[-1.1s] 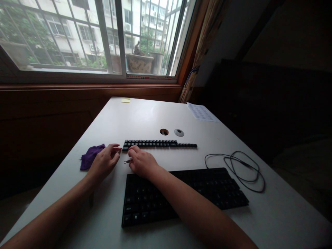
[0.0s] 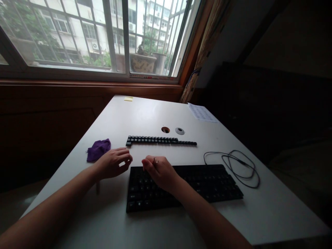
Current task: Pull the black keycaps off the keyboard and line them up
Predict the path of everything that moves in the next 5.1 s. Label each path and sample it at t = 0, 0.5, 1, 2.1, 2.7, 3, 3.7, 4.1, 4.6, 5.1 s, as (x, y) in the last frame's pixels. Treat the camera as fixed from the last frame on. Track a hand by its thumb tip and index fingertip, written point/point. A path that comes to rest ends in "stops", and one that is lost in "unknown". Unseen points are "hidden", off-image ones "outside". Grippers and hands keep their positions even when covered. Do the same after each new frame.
wire keycap puller: (155, 163) (150, 168) (145, 170) (149, 170) (152, 169) (149, 169) (151, 165) (151, 163) (153, 160) (153, 160)
left hand: (128, 161)/(132, 163) (129, 164)/(130, 167) (129, 165)/(131, 167) (131, 169)/(129, 173) (132, 170)/(129, 172) (133, 171)/(129, 172) (132, 170)/(129, 173) (132, 173)/(136, 173) (132, 173)/(135, 173) (134, 179)/(139, 178)
right hand: (143, 161)/(147, 172) (137, 168)/(145, 177) (137, 171)/(142, 175) (138, 171)/(142, 173) (137, 172)/(146, 177) (133, 174)/(143, 177) (141, 166)/(147, 174) (141, 165)/(147, 173) (143, 162)/(146, 172) (143, 162)/(146, 172)

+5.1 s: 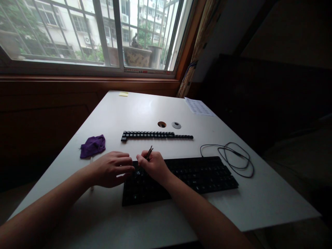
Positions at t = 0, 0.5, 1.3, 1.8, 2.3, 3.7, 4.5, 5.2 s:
black keycap: hidden hidden (141, 171) (138, 163) (138, 163) (133, 152) (133, 157) (130, 150)
left hand: (129, 174)/(135, 173) (132, 176)/(138, 175) (133, 173)/(140, 170) (131, 165)/(136, 163) (131, 166)/(137, 162) (132, 155)/(133, 149) (132, 158)/(135, 154) (129, 152)/(131, 148)
right hand: (138, 156)/(141, 166) (138, 156)/(141, 166) (143, 149)/(144, 161) (143, 148)/(144, 156) (143, 148)/(143, 155) (145, 147)/(139, 150) (142, 153)/(138, 155) (147, 147)/(142, 157)

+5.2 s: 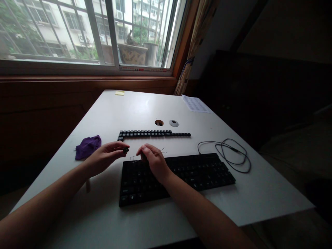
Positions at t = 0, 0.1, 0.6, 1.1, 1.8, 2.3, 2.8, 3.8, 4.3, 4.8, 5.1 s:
wire keycap puller: (147, 154) (152, 154) (142, 163) (140, 167) (140, 168) (139, 168) (140, 166) stops
black keycap: (126, 150) (127, 151) (127, 154) (128, 158) stops
left hand: (125, 152)/(128, 148) (125, 153)/(128, 149) (125, 155)/(129, 144) (126, 157)/(129, 147) stops
right hand: (144, 146)/(138, 156) (145, 146)/(141, 156) (131, 158)/(131, 153) (129, 162)/(130, 156) stops

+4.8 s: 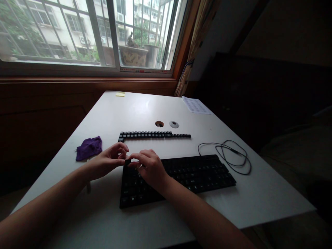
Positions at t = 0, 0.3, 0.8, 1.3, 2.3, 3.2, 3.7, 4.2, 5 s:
wire keycap puller: (141, 167) (140, 166) (140, 166) (137, 159) (129, 144) (129, 152) (128, 149) stops
black keycap: (128, 161) (128, 161) (128, 160) (130, 155) (125, 142) (126, 143) (125, 142) stops
left hand: (126, 162)/(126, 152) (126, 161)/(128, 152) (115, 143)/(113, 139) (114, 143)/(112, 138) (113, 141)/(112, 137) (111, 140)/(110, 138) stops
right hand: (130, 163)/(128, 159) (130, 163)/(129, 158) (130, 163)/(129, 159) (134, 157)/(131, 153) (127, 146)/(127, 141) (131, 152)/(126, 143) (129, 150)/(126, 140) (130, 150)/(126, 138) (130, 147)/(126, 137)

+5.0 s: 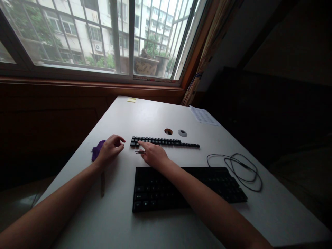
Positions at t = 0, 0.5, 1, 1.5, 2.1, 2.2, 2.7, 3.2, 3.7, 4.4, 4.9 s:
wire keycap puller: (141, 152) (162, 148) (166, 158) (163, 165) (159, 168) (156, 168) (163, 166) (167, 161) stops
left hand: (124, 145)/(125, 143) (127, 148)/(131, 148) (133, 162)/(140, 163) (133, 163)/(138, 164) (134, 162)/(138, 163) (134, 162)/(138, 163) (133, 164)/(138, 165) (134, 171)/(140, 172) (141, 176)/(145, 175) (149, 180)/(153, 178) (149, 176)/(151, 175)
right hand: (142, 152)/(139, 142) (161, 151)/(159, 157) (162, 159)/(157, 165) (153, 169)/(156, 171) (147, 173)/(155, 173) (145, 174)/(154, 174) (155, 166)/(161, 176) (160, 160)/(167, 172) (159, 161)/(166, 173) (159, 159)/(166, 172) (161, 158)/(167, 172)

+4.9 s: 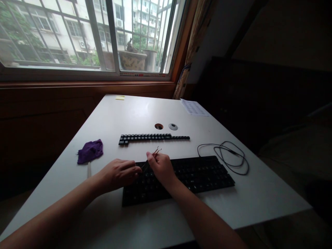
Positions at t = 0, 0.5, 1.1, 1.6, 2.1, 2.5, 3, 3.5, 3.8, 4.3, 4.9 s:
wire keycap puller: (154, 155) (156, 154) (154, 158) (154, 160) (146, 165) (148, 172) (148, 173) (148, 173) (148, 173) (148, 172) (150, 168)
black keycap: (141, 172) (140, 172) (138, 169) (136, 166) (136, 165) (137, 166) (136, 166) (136, 165) (136, 167) (136, 166) (138, 162)
left hand: (137, 173)/(140, 172) (133, 172)/(138, 169) (132, 169)/(137, 167) (131, 168)/(135, 165) (129, 170)/(134, 166) (128, 170)/(135, 165) (126, 170)/(134, 166) (125, 171)/(134, 167) (126, 172)/(134, 167) (127, 172)/(134, 167) (129, 167)/(132, 163)
right hand: (148, 153)/(155, 166) (150, 152)/(154, 167) (145, 157)/(149, 168) (152, 155)/(148, 162) (141, 166)/(138, 161) (138, 169)/(137, 165) (138, 170)/(137, 166) (138, 170)/(137, 166) (137, 171)/(137, 167) (136, 171)/(136, 167) (139, 167)/(138, 159)

